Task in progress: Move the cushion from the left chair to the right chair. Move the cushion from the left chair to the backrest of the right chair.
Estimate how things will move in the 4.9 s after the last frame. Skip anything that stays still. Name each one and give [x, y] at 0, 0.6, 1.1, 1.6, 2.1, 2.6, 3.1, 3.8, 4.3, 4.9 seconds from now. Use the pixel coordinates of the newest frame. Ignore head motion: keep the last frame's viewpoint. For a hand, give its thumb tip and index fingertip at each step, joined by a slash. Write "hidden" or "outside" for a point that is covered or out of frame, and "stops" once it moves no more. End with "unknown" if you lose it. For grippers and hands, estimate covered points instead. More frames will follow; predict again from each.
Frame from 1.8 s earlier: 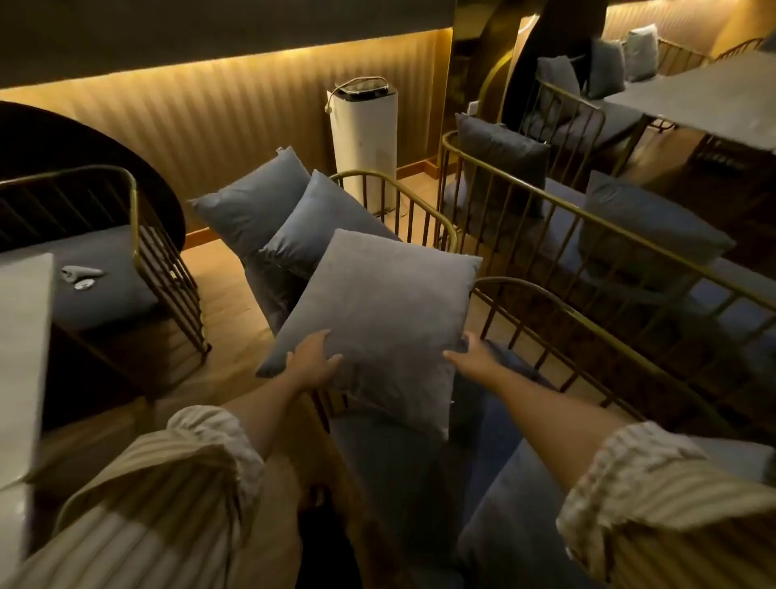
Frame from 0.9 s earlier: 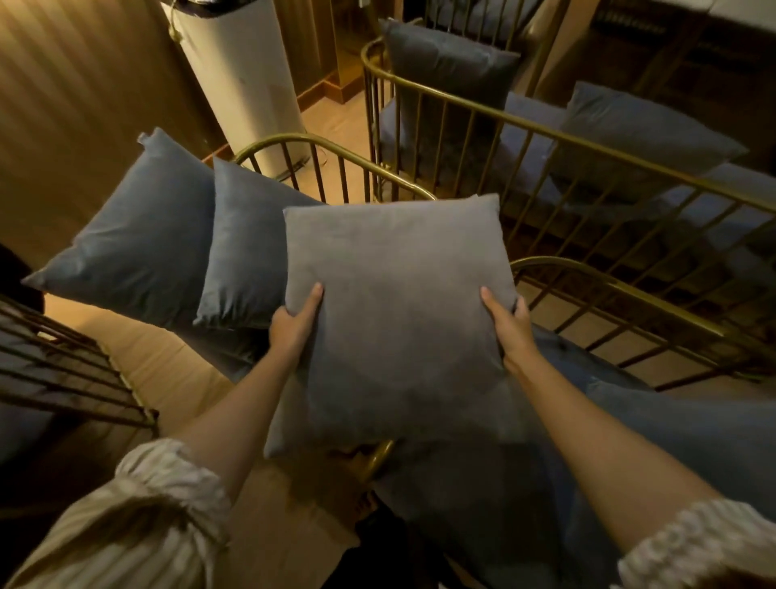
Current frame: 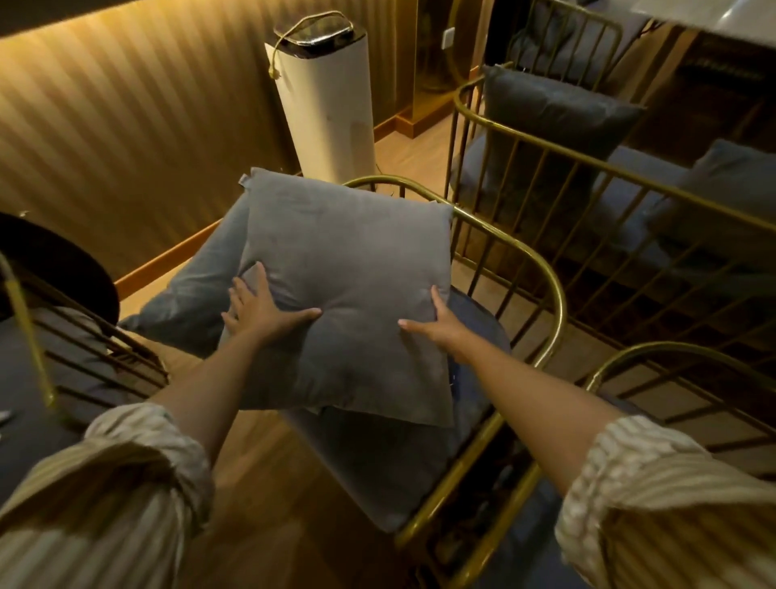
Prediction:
gray square cushion: [346, 298] [362, 289] stops
left hand: [323, 309]/[255, 263] [486, 386]/[465, 333] outside/[755, 514] outside outside [756, 557]/[721, 551] [654, 538]/[604, 530] [618, 566]/[570, 540] outside/[596, 537] [434, 402]/[398, 370]
right hand: [395, 322]/[436, 287] [620, 450]/[648, 413] outside outside outside outside outside outside outside [607, 450]/[611, 422]

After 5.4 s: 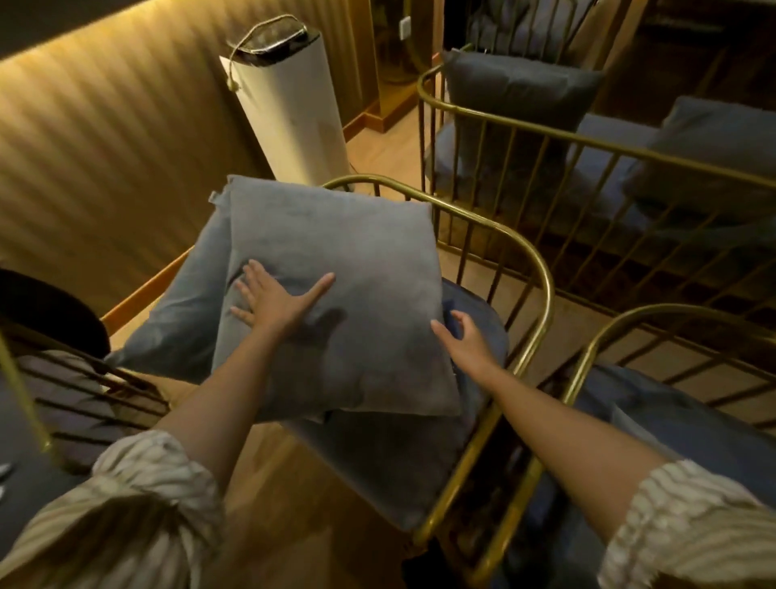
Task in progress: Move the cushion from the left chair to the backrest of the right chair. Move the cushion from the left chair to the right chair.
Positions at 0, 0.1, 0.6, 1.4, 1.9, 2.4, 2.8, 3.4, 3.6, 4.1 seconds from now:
gray square cushion: [336, 298] [332, 299] [347, 298] outside outside [755, 391] [760, 389] outside stops
left hand: [329, 276]/[247, 263] [308, 266]/[232, 262] [249, 232]/[239, 267] outside/[721, 290] outside outside/[707, 328] outside/[696, 346] [608, 463]/[555, 420] [451, 431]/[428, 389] [254, 396]/[236, 365]
right hand: [431, 319]/[452, 310] [418, 305]/[444, 301] [417, 262]/[435, 262] outside outside outside outside [726, 479]/[744, 442] [583, 442]/[611, 414] [379, 398]/[411, 380]

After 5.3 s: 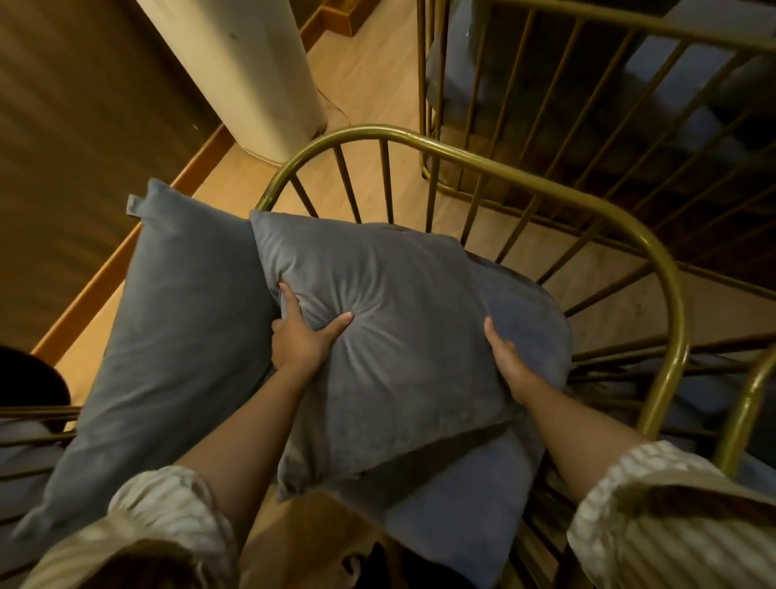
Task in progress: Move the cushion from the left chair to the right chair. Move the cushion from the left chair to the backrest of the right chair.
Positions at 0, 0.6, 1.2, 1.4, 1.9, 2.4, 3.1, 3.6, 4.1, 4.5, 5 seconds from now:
blue-gray square cushion: [382, 346] [389, 366] [499, 365] [594, 433] outside [734, 554] outside stops
blue-gray square cushion with tag: [176, 340] [176, 340] [176, 340] [176, 340] [176, 340] [176, 340] [176, 340] [176, 340] [235, 365] [253, 354] [268, 379]
left hand: [352, 310]/[277, 282] [311, 347]/[257, 283] [389, 450]/[344, 302] outside/[526, 386] outside outside [594, 515]/[539, 431] [180, 434]/[143, 377] [180, 373]/[106, 333] [181, 356]/[134, 319] [170, 365]/[144, 326]
right hand: [491, 308]/[493, 321] [512, 425]/[493, 419] outside outside outside outside outside [410, 495]/[451, 453] [333, 432]/[381, 420] [345, 384]/[374, 399] [359, 420]/[371, 414]

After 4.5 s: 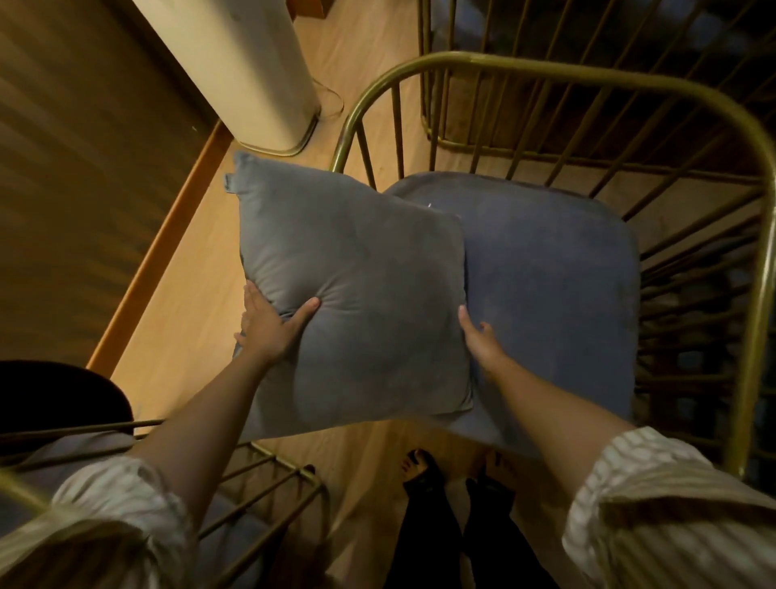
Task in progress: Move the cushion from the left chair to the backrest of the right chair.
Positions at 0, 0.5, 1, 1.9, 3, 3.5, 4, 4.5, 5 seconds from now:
blue-gray square cushion: outside outside outside outside outside outside [742, 258] [580, 143] [509, 122]
blue-gray square cushion with tag: [352, 304] [385, 317] [493, 326] [493, 306] stops
left hand: [319, 292]/[251, 276] [319, 297]/[271, 275] [430, 309]/[384, 281] [432, 333]/[427, 291] outside outside outside outside/[576, 59] outside/[448, 14]
right hand: [458, 305]/[477, 322] [501, 318]/[487, 330] [598, 352]/[586, 357] [596, 398]/[619, 398] outside outside outside outside [727, 77]/outside

